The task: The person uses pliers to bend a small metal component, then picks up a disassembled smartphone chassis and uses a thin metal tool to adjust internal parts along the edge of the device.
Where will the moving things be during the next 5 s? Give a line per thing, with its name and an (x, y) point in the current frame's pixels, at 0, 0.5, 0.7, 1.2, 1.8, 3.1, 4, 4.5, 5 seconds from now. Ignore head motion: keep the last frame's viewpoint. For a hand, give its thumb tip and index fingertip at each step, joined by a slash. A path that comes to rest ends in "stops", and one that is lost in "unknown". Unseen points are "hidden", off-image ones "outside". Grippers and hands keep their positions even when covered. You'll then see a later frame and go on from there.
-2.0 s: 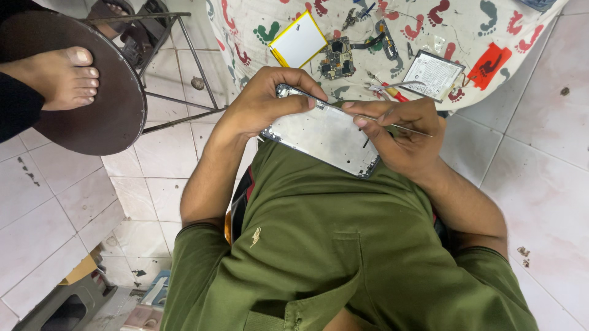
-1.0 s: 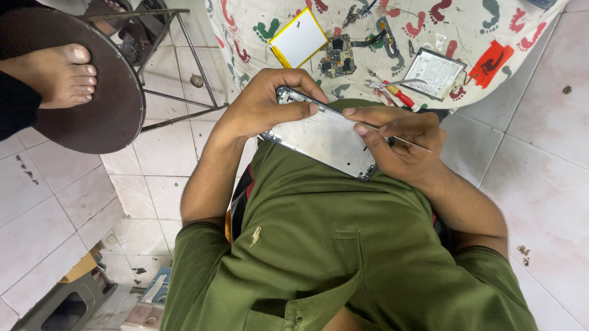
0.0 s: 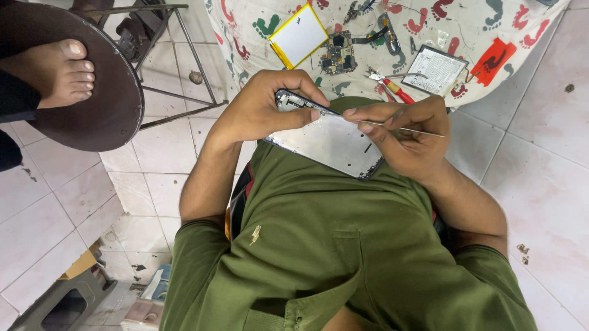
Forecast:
smartphone chassis with silver plate: (325, 136) (314, 136) (289, 133) (288, 133) (299, 126) (327, 138) (331, 139) (332, 140) (332, 134)
thin metal pry tool: (396, 127) (475, 82) (391, 84) (333, 40) (300, 28) (358, 88) (371, 91) (372, 83) (357, 85)
left hand: (315, 117)/(321, 106) (295, 117)/(302, 106) (270, 114)/(277, 103) (264, 112)/(270, 99) (276, 111)/(277, 71) (316, 140)/(337, 65) (321, 135)/(339, 61) (325, 135)/(342, 57) (325, 126)/(330, 65)
right hand: (372, 124)/(398, 116) (438, 81)/(441, 78) (389, 76)/(379, 70) (323, 45)/(319, 36) (301, 37)/(301, 31) (351, 136)/(346, 127) (359, 135)/(357, 128) (357, 137)/(353, 125) (353, 125)/(348, 124)

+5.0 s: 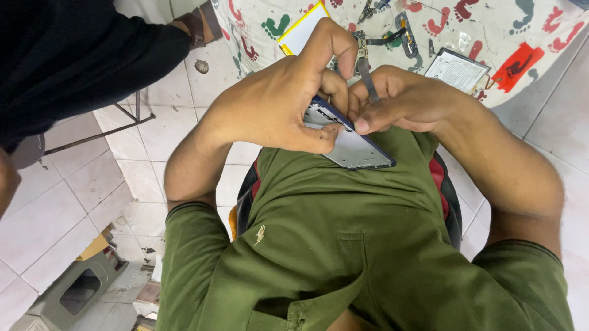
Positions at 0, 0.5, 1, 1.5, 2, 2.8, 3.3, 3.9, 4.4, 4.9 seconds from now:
smartphone chassis with silver plate: (341, 138) (339, 130) (333, 121) (323, 119) stops
thin metal pry tool: (370, 85) (376, 74) (403, 73) (368, 118) (373, 112) (380, 94) hidden hidden hidden (395, 125)
left hand: (333, 131)/(340, 68) (332, 121)/(354, 102) (324, 103)/(339, 91) (324, 97)/(334, 87) stops
right hand: (363, 127)/(358, 125) (365, 113)/(362, 113) (361, 104)/(362, 94) (337, 106)/(344, 91) (337, 101)/(342, 91) (343, 96)/(348, 85) (344, 98)/(352, 86) (345, 98)/(351, 86) (391, 111)/(384, 104) (375, 120)/(375, 110)

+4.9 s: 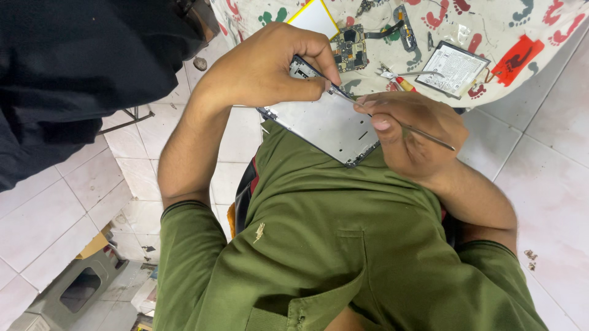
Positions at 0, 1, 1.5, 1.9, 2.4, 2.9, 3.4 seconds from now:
smartphone chassis with silver plate: (321, 115) (319, 117) (320, 117) (323, 115) (368, 158) (365, 178) (363, 179)
thin metal pry tool: (394, 120) (390, 135) (388, 137) (401, 131) (489, 179) (459, 203) (462, 217)
left hand: (320, 89)/(330, 80) (319, 95)/(328, 84) (320, 96)/(330, 85) (316, 90)/(329, 80) (339, 105)/(349, 100) (339, 129)/(337, 124) (335, 133)/(336, 126)
right hand: (374, 116)/(374, 106) (368, 131)/(370, 114) (362, 128)/(368, 114) (385, 130)/(384, 108) (453, 192)/(472, 153) (436, 228)/(485, 203) (500, 254)/(472, 211)

